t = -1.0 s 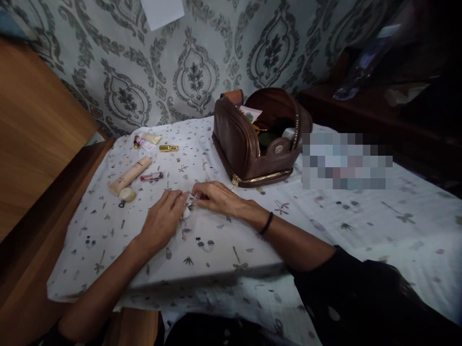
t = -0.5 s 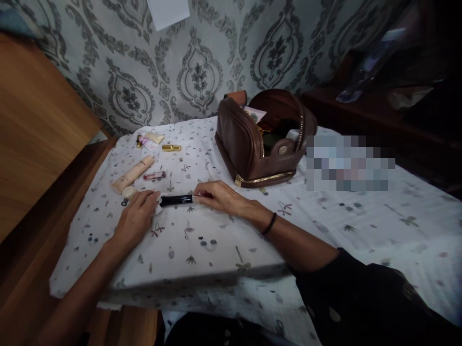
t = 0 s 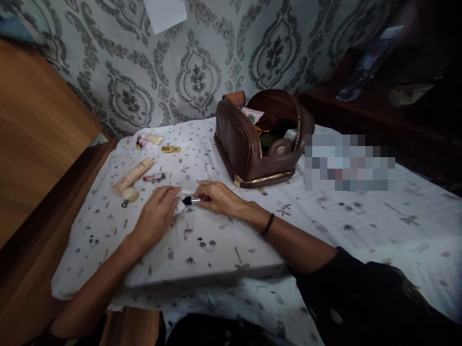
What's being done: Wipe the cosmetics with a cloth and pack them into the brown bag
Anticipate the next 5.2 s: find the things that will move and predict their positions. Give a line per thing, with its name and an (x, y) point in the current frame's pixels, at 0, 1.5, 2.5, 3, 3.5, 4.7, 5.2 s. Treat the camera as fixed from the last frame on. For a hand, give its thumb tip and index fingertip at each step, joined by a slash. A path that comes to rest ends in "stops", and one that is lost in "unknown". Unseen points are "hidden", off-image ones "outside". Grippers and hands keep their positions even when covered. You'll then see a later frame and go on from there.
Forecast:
black cosmetic tube with silver cap: (188, 200) (183, 197) (178, 192) (181, 194) (186, 191) (185, 197) (185, 192)
small white wiping cloth: (180, 203) (173, 203) (188, 204) (164, 196) (181, 190) (179, 192) hidden
left hand: (177, 199)/(181, 190) (167, 199)/(177, 190) (184, 198)/(193, 189) (162, 190)/(167, 184) (177, 192)/(182, 181) (181, 187)/(178, 194) (176, 200)/(170, 211)
right hand: (198, 202)/(196, 202) (195, 198)/(194, 199) (197, 196)/(196, 197) (193, 200)/(194, 196) (194, 194)/(195, 197) (190, 193)/(197, 196) (194, 180)/(196, 180)

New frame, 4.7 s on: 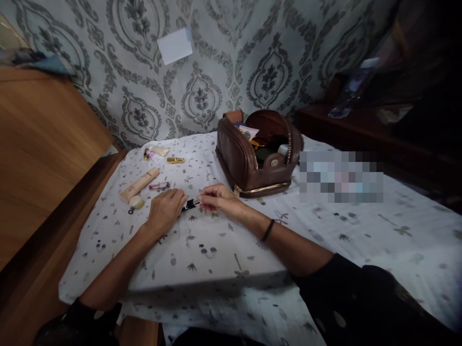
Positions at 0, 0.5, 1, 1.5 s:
black cosmetic tube with silver cap: (188, 205) (189, 200) (193, 208) (203, 206)
left hand: (185, 195)/(182, 202) (180, 207)/(174, 217) (187, 199)/(185, 208) (184, 178)/(182, 187)
right hand: (194, 200)/(200, 204) (197, 189)/(199, 189) (195, 197)/(193, 193) (195, 204)/(191, 202)

